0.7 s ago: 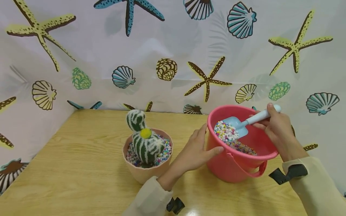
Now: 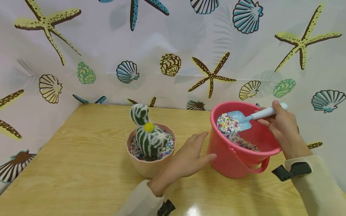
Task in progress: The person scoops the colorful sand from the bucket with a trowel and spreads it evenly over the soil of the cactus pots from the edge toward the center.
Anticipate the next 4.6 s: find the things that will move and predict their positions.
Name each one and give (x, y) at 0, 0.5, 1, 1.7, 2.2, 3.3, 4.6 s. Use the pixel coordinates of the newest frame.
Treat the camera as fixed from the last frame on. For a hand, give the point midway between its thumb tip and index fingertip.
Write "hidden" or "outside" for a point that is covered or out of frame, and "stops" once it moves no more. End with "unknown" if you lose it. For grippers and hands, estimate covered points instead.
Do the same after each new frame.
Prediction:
light blue plastic trowel: (248, 119) (246, 115) (238, 114) (224, 115) (215, 117) (206, 119) (207, 119)
left hand: (199, 139) (195, 150) (186, 155) (167, 165) (150, 167) (129, 141) (137, 140)
right hand: (253, 102) (252, 99) (243, 98) (231, 98) (224, 99) (212, 101) (213, 101)

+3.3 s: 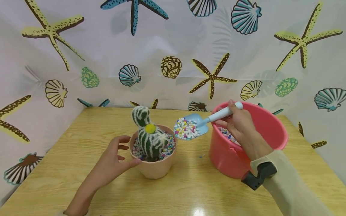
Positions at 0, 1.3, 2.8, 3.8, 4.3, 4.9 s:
light blue plastic trowel: (207, 120) (208, 120) (208, 119) (206, 116) (201, 116) (196, 117)
left hand: (131, 143) (139, 141) stops
right hand: (212, 102) (214, 101) (215, 101) (212, 98) (208, 97) (201, 97)

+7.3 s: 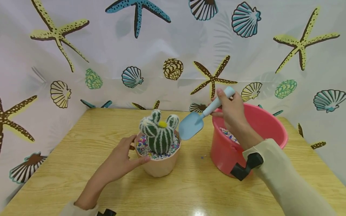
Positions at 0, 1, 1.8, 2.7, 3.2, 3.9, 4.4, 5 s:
light blue plastic trowel: (202, 116) (221, 109) (247, 103) (252, 114) (249, 120) (250, 122) (250, 123) (243, 119)
left hand: (138, 141) (138, 148) (162, 153) (192, 143) (197, 135) (201, 128) (209, 123) (211, 123)
right hand: (205, 93) (226, 85) (256, 81) (246, 92) (234, 101) (240, 106) (243, 106) (237, 101)

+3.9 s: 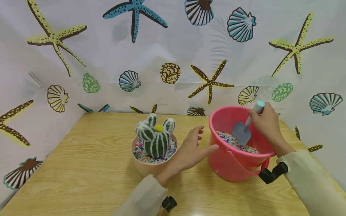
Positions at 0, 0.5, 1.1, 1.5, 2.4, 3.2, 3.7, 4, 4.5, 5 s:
light blue plastic trowel: (247, 125) (247, 126) (239, 122) (235, 125) (248, 124) (241, 130) (246, 124) (246, 123) (247, 122) (246, 119)
left hand: (198, 131) (206, 127) (208, 127) (208, 126) (207, 127) (207, 127) (207, 127) (207, 127) (205, 127) (195, 132)
right hand: (237, 109) (239, 109) (234, 104) (232, 104) (241, 103) (236, 108) (244, 107) (246, 107) (245, 106) (244, 102)

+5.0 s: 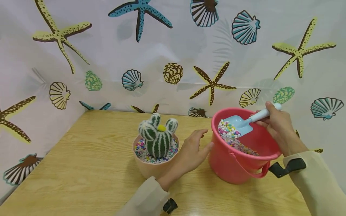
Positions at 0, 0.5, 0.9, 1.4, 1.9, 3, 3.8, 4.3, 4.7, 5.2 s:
light blue plastic trowel: (248, 121) (241, 119) (235, 119) (226, 120) (219, 122) (209, 125) (208, 124) (208, 124) (205, 124) (202, 123)
left hand: (198, 133) (193, 135) (187, 139) (177, 147) (163, 152) (142, 144) (145, 142) (141, 142) (138, 145) (141, 148)
right hand: (246, 104) (241, 102) (236, 102) (228, 103) (222, 104) (211, 105) (211, 105) (212, 105) (209, 105) (206, 104)

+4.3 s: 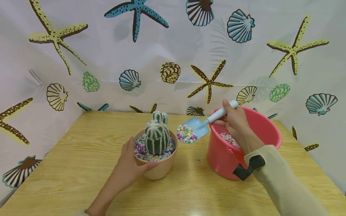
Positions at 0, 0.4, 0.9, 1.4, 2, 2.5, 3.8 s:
light blue plastic trowel: (206, 122) (203, 122) (200, 122) (196, 122) (192, 122) (199, 114) (249, 120)
right hand: (209, 103) (206, 103) (204, 102) (200, 102) (191, 100) (198, 91) (248, 97)

